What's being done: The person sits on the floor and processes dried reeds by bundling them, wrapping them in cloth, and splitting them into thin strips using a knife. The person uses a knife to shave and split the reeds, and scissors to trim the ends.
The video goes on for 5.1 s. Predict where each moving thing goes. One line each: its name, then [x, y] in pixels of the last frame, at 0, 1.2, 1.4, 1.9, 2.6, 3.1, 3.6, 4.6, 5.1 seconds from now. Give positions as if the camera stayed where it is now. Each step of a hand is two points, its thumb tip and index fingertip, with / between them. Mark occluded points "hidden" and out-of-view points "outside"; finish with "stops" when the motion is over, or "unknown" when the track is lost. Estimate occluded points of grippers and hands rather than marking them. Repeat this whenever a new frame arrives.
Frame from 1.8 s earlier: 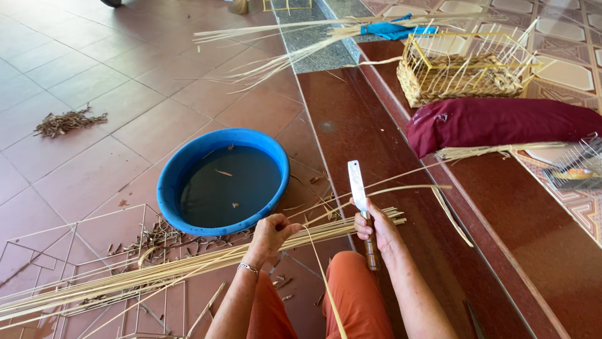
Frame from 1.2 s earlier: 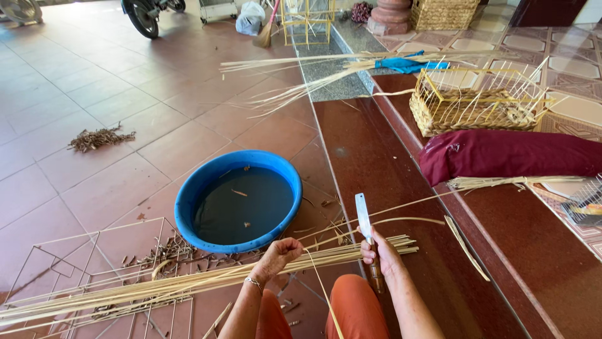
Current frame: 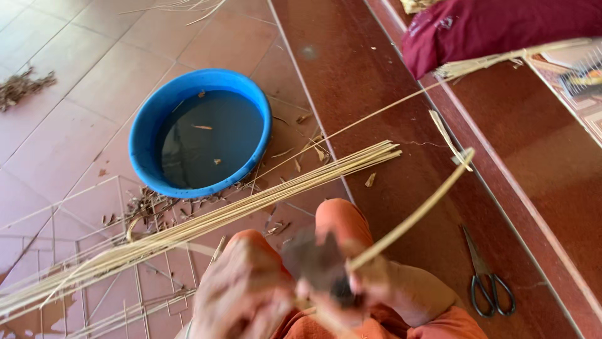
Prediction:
knife with wooden handle: [325, 268] [374, 174] [375, 164] [345, 188] [329, 174] [334, 164] [341, 156] [323, 130] [278, 165]
long reed strip with split end: [315, 299] [310, 231] [304, 218] [288, 200] [291, 187] [287, 183] [277, 181] [262, 155] [270, 161]
left hand: [286, 287]/[282, 285] [274, 228]/[269, 224] [270, 214]/[265, 216] [284, 201]/[277, 203] [277, 191]/[272, 191] [278, 187]/[271, 190] [271, 186]/[265, 189] [255, 161]/[250, 164] [265, 164]/[259, 169]
right hand: [342, 269]/[305, 284] [388, 175]/[351, 174] [388, 158]/[355, 157] [363, 192]/[320, 183] [341, 165]/[311, 169] [343, 152]/[317, 158] [348, 143]/[328, 150] [327, 119]/[302, 125] [277, 151]/[265, 165]

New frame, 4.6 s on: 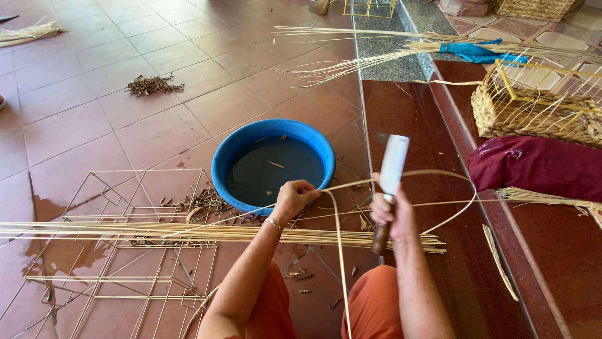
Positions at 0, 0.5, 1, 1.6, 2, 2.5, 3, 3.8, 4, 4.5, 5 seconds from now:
knife with wooden handle: [388, 191] [337, 204] [340, 206] [340, 203] [343, 203] [346, 204] [340, 200] [354, 251] [361, 276] [406, 213] [396, 196]
long reed strip with split end: [327, 190] [331, 199] [328, 202] [322, 199] [318, 200] [317, 203] [327, 189] [437, 284] [334, 264] [337, 223] [334, 217]
left hand: [320, 192]/[313, 193] [324, 199]/[316, 202] [318, 203]/[313, 203] [314, 202]/[314, 202] [312, 204]/[311, 203] [311, 204]/[307, 205] [321, 192]/[319, 196] [331, 244]/[321, 235] [322, 235]/[312, 224] [325, 217]/[308, 215] [313, 197]/[312, 197]
right hand: [397, 183]/[371, 180] [343, 192]/[327, 199] [347, 194]/[329, 200] [344, 191]/[329, 197] [345, 190]/[331, 196] [348, 191]/[333, 194] [348, 191]/[327, 194] [365, 283]/[337, 291] [381, 280]/[348, 280] [418, 226]/[382, 214] [406, 199]/[376, 194]

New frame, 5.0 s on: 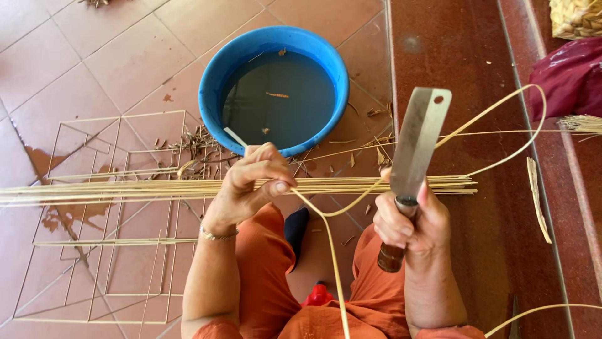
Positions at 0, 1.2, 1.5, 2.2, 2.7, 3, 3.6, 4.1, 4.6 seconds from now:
knife with wooden handle: [411, 179] [398, 141] [408, 135] [342, 166] [338, 165] [351, 155] [358, 152] [350, 152] [344, 151]
long reed strip with split end: [324, 215] [319, 176] [302, 162] [326, 157] [326, 155] [332, 151] [315, 151] stops
left hand: [294, 190]/[292, 188] [295, 166]/[290, 165] [295, 163]/[291, 163] [314, 156]/[306, 158] [316, 156]/[307, 160] [304, 149]/[301, 148] [307, 154]/[301, 151] [310, 156]/[310, 152] [313, 159]/[312, 156]
right hand: [425, 183]/[382, 177] [411, 128]/[384, 123] [421, 124]/[397, 118] [357, 160]/[324, 151] [351, 159]/[326, 156] [364, 148]/[334, 147] [368, 137]/[338, 138] [360, 137]/[333, 139] [353, 136]/[330, 138]

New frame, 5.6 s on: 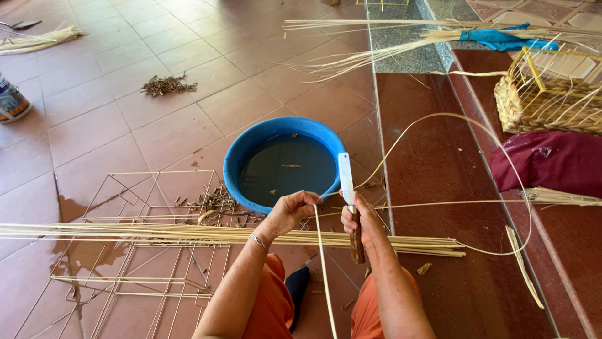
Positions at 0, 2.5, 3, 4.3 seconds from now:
knife with wooden handle: [351, 204] [402, 193] [417, 197] [425, 186]
long reed strip with split end: [318, 198] [258, 155] [286, 150] [286, 150]
single thin reed: [414, 204] [414, 204] [414, 204] [411, 183]
left hand: [315, 208]/[315, 206] [191, 148]/[177, 141] [331, 187]/[332, 184] [369, 182]/[370, 183]
right hand: [359, 192]/[343, 192] [410, 187]/[398, 185] [429, 194]/[411, 185] [437, 186]/[423, 176]

